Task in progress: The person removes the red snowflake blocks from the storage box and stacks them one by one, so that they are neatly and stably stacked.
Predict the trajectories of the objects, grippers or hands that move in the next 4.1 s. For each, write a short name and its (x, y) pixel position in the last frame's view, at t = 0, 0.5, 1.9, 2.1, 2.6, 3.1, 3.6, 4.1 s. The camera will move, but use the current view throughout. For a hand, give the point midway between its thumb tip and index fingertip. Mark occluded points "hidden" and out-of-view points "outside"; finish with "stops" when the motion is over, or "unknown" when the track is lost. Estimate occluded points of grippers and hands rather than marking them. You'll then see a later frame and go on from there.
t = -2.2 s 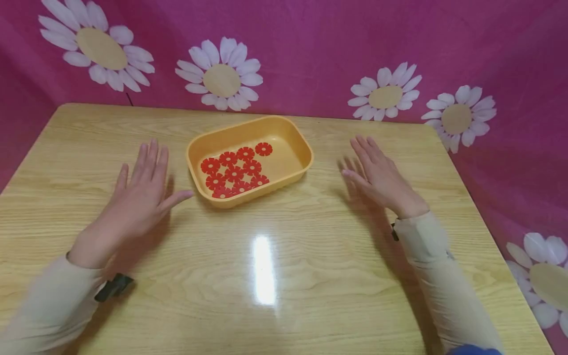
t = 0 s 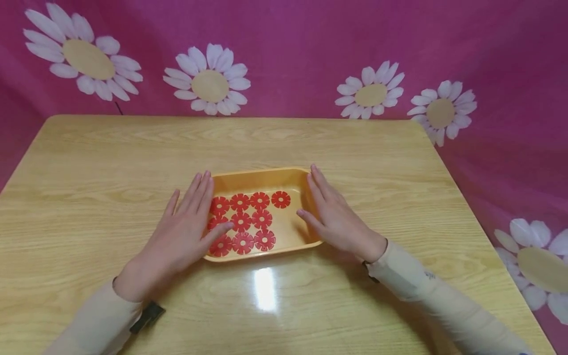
red snowflake block: (280, 199) (280, 199) (316, 171) (336, 176) (346, 186) (346, 191) stops
right hand: (305, 193) (283, 193) (311, 175) (331, 176) (342, 185) (337, 174) (274, 206) (264, 233)

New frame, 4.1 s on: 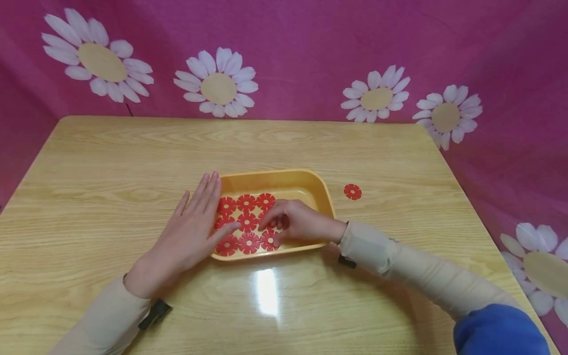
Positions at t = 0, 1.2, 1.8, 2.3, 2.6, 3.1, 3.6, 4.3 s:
red snowflake block: (271, 240) (318, 184) (355, 188) (353, 192) stops
red snowflake block: (266, 218) (266, 218) (266, 218) (266, 218) (266, 218) (266, 218) (271, 220) (330, 175)
right hand: (270, 234) (321, 183) (356, 183) (347, 177) (308, 189) (270, 216) (271, 219) (330, 176)

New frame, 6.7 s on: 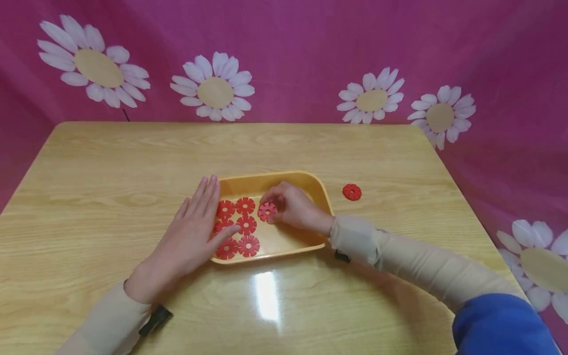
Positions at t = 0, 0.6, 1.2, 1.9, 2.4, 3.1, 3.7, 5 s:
red snowflake block: (268, 212) (347, 173) (352, 192) (353, 193) (353, 193) (353, 193) (353, 193) hidden
red snowflake block: (248, 246) (248, 246) (248, 246) (248, 246) (249, 249) (260, 236) (355, 187) (352, 190)
right hand: (269, 210) (344, 171) (354, 181) (265, 226) (254, 240) (269, 225) (359, 180) (251, 219)

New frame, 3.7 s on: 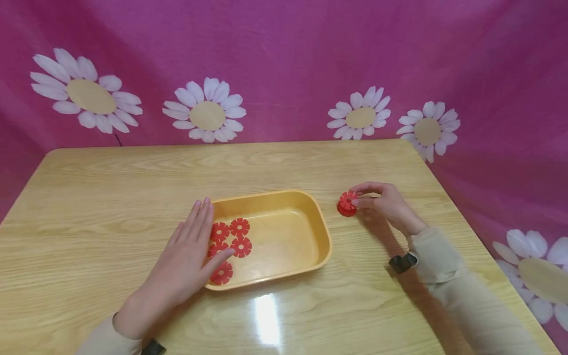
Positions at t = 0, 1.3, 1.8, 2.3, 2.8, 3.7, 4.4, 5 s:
red snowflake block: (240, 247) (240, 247) (246, 250) (254, 249) (331, 182) (345, 205) stops
right hand: (353, 194) (245, 238) (245, 245) (252, 248) (327, 179) (333, 187) (246, 219) (246, 230)

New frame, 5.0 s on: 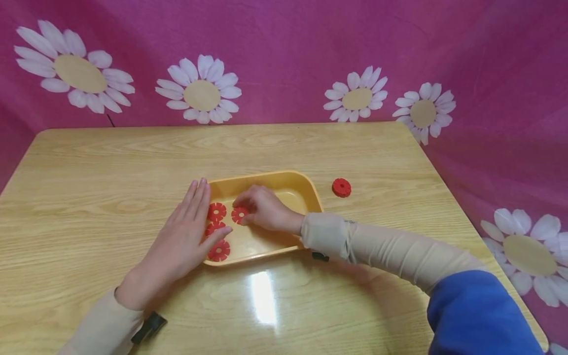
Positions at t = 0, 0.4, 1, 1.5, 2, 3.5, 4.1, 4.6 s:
red snowflake block: (240, 215) (245, 219) (314, 166) (344, 180) (341, 185) (341, 185) (341, 185) hidden
red snowflake block: (219, 250) (219, 250) (219, 250) (219, 250) (219, 250) (227, 248) (312, 160) (346, 178)
right hand: (242, 212) (246, 220) (311, 166) (342, 175) (324, 170) (229, 245) (312, 161) (347, 174)

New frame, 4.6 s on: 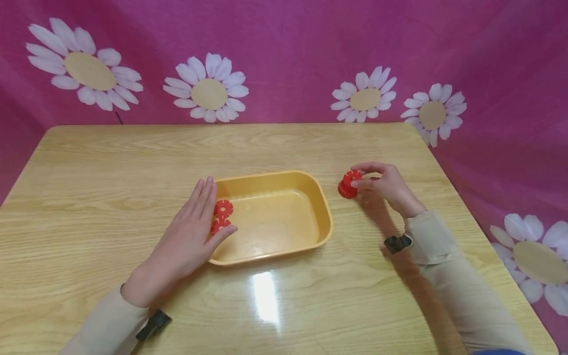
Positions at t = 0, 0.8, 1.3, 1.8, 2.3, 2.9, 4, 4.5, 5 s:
red snowflake block: (221, 226) (221, 226) (221, 226) (217, 228) (221, 231) (269, 190) (349, 186) stops
right hand: (353, 175) (281, 185) (230, 222) (228, 229) (227, 229) (275, 191) (344, 169) (257, 192) (231, 210)

